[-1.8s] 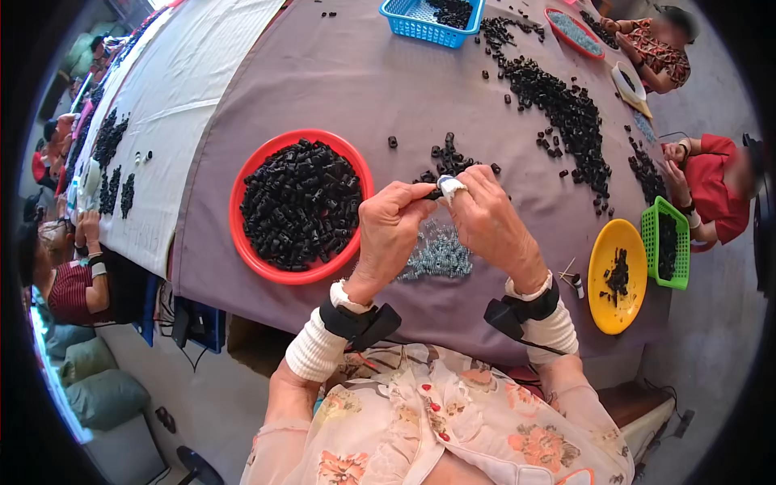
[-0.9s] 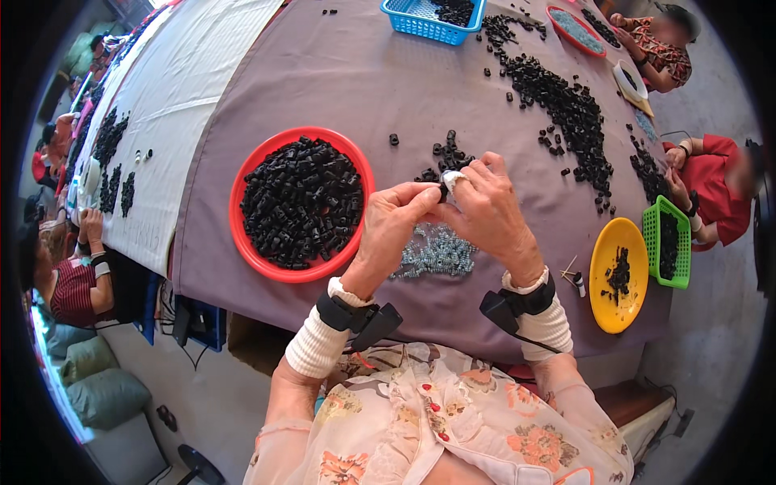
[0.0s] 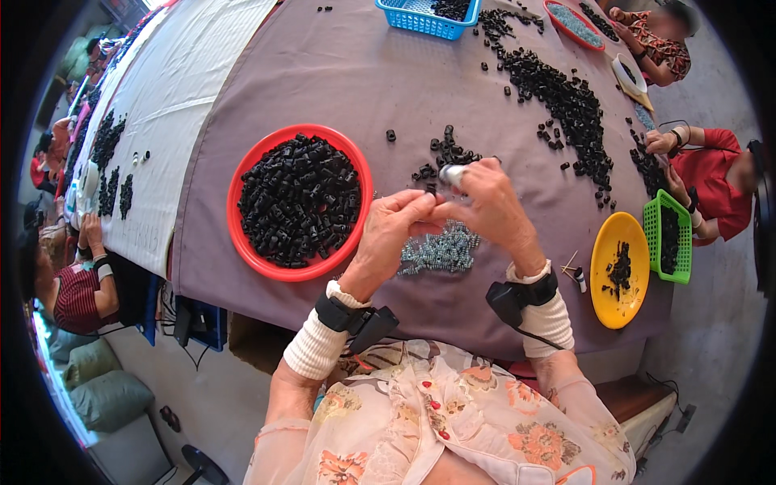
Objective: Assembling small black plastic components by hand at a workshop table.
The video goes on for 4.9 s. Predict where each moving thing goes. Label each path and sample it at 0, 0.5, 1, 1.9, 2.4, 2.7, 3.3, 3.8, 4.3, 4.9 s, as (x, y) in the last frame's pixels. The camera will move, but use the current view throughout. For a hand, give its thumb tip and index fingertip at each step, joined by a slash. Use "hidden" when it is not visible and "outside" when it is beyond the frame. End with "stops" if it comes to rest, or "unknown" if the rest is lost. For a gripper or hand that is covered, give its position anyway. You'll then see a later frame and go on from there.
small black plastic clip: hidden hidden hidden (397, 186) (401, 191) (408, 194) (425, 209) (443, 226) (417, 205) (420, 187)
left hand: (428, 195)/(441, 205) (330, 177)/(352, 181) (388, 184)/(398, 187) (388, 186)/(396, 178) (392, 193)/(398, 186) (399, 195)/(405, 187) (421, 210)/(427, 201) (443, 233)/(447, 221) (418, 212)/(421, 202) (420, 189)/(423, 183)
right hand: (439, 204)/(454, 193) (448, 175)/(459, 171) (443, 162)/(445, 165) (436, 204)/(437, 195) (438, 197)/(439, 194) (434, 202)/(439, 197) (439, 204)/(443, 196) (451, 226)/(453, 213) (440, 179)/(450, 173) (437, 199)/(442, 193)

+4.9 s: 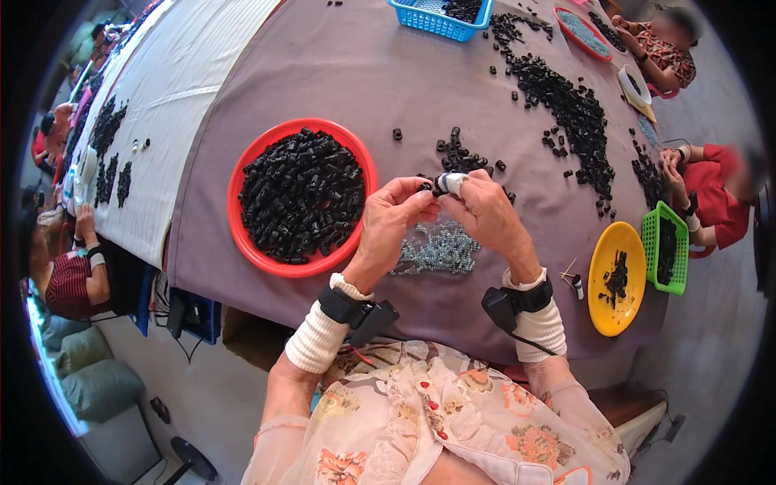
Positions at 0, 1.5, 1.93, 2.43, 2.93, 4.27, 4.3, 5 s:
small black plastic clip: (427, 188) (460, 175) (459, 177) (459, 185) (460, 185) (461, 197) (460, 197) hidden
left hand: (427, 191)/(430, 184) (460, 186)/(463, 167) (457, 188)/(463, 170) (453, 194)/(459, 176) (450, 185)/(458, 178) (433, 176)/(455, 200) (429, 174)/(453, 200) (331, 164)/(357, 167)
right hand: (443, 201)/(449, 195) (475, 180)/(481, 176) (478, 188)/(480, 182) (479, 194)/(479, 191) (454, 196)/(470, 188) (450, 207)/(473, 199) (450, 207)/(473, 200) (498, 187)/(508, 186)

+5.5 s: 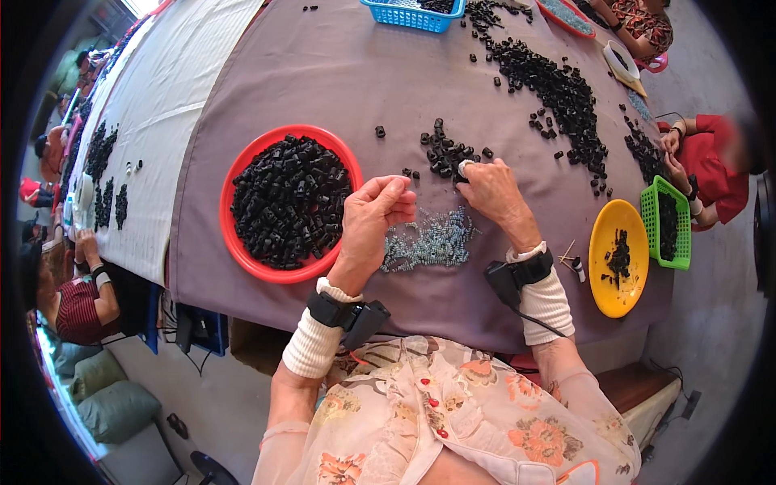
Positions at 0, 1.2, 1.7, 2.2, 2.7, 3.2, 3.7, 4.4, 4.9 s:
small black plastic clip: hidden (403, 188) (420, 196) (433, 214) (406, 194) (406, 192) (413, 193) (415, 193) (393, 188)
left hand: (393, 181)/(404, 181) (409, 193)/(407, 180) (423, 204)/(422, 189) (435, 219)/(438, 206) (408, 203)/(408, 189) (408, 198)/(410, 184) (417, 199)/(419, 187) (415, 202)/(417, 186) (399, 195)/(398, 181)
right hand: (460, 183)/(468, 179) (428, 190)/(431, 182) (436, 193)/(436, 185) (443, 211)/(445, 194) (417, 175)/(427, 172) (427, 189)/(437, 181) (423, 193)/(423, 181) stops

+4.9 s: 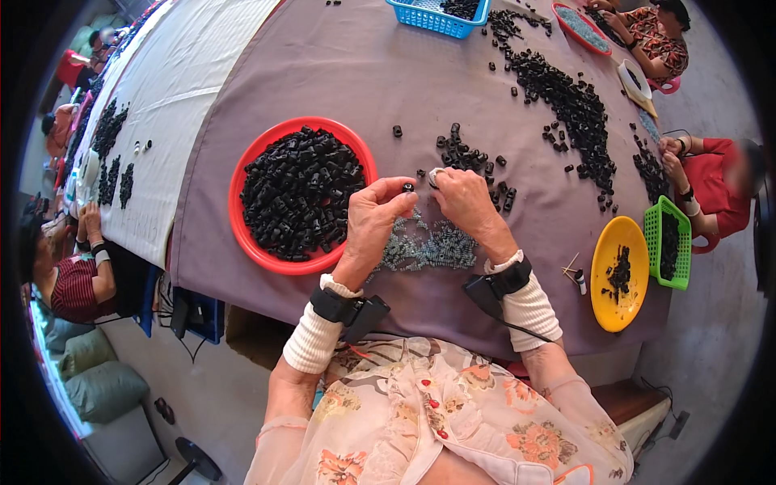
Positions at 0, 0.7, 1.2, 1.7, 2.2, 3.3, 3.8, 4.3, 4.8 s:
small black plastic clip: (407, 188) (423, 185) (430, 182) (447, 178) (445, 185) (448, 192) (449, 191) (446, 194) (445, 200)
left hand: (413, 195)/(413, 182) (425, 190)/(429, 179) (432, 186)/(434, 176) (446, 188)/(448, 172) (442, 194)/(443, 177) (439, 200)/(447, 183) (442, 200)/(447, 184) (438, 202)/(445, 185) (434, 211)/(443, 194)
right hand: (434, 193)/(440, 184) (437, 191)/(443, 181) (446, 192)/(450, 180) (458, 183)/(465, 175) (465, 193)/(463, 190) (466, 203)/(466, 196) (460, 200)/(466, 195) (462, 202)/(465, 198) (464, 207)/(465, 205)

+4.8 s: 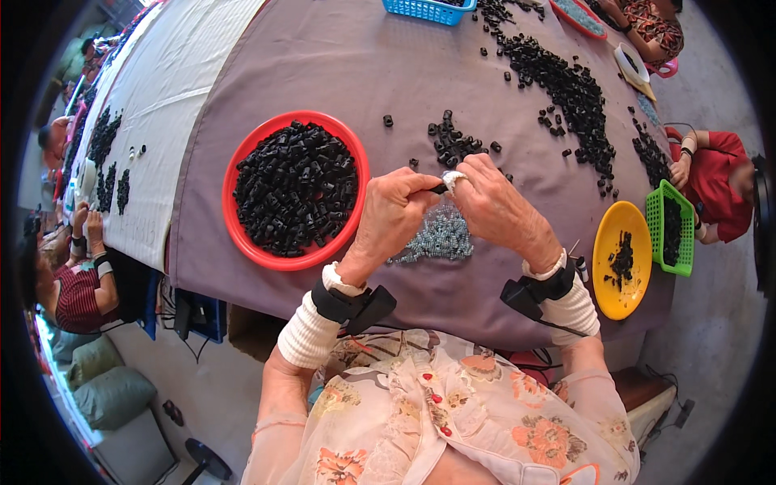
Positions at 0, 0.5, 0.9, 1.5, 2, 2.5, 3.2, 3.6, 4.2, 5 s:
left hand: (428, 200)/(437, 182) (433, 188)/(440, 175) (434, 191)/(439, 177) (433, 185)/(437, 178) (429, 178)/(444, 182) (432, 182)/(444, 185) (429, 177)/(446, 190) (431, 188)/(442, 192) (417, 180)/(435, 196) (300, 159)/(324, 159)
right hand: (459, 195)/(460, 193) (456, 185)/(460, 178) (458, 188)/(457, 181) (448, 186)/(454, 175) (436, 191)/(452, 180) (430, 198)/(449, 186) (437, 197)/(456, 184) (440, 200)/(454, 185) (435, 204)/(449, 194) (506, 177)/(514, 172)

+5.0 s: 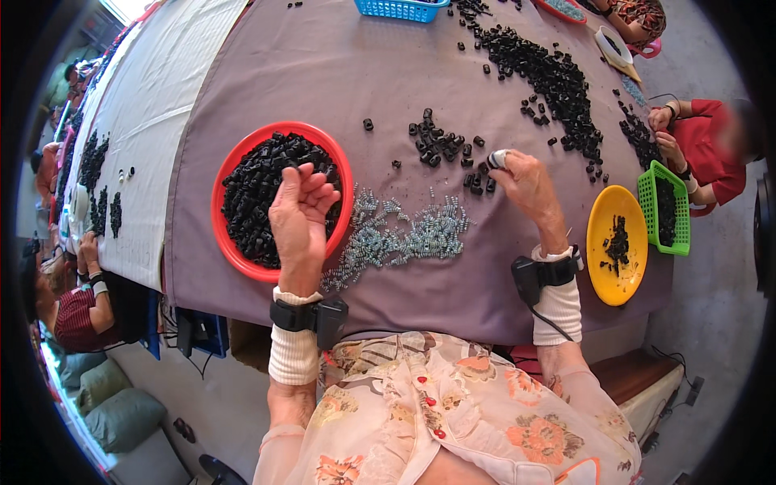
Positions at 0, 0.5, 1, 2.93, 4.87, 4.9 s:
small black plastic clip: hidden hidden (440, 210) (408, 189) (402, 193) (401, 196)
left hand: (283, 171)/(307, 168) (349, 177)/(362, 178) (426, 204)/(432, 205) (410, 196)/(408, 183) (403, 204)/(406, 190) (402, 204)/(405, 190)
right hand: (491, 171)/(499, 165) (492, 187)/(496, 183) (446, 211)/(449, 196) (415, 188)/(413, 166) (402, 184)/(406, 181) (403, 182)/(407, 180)

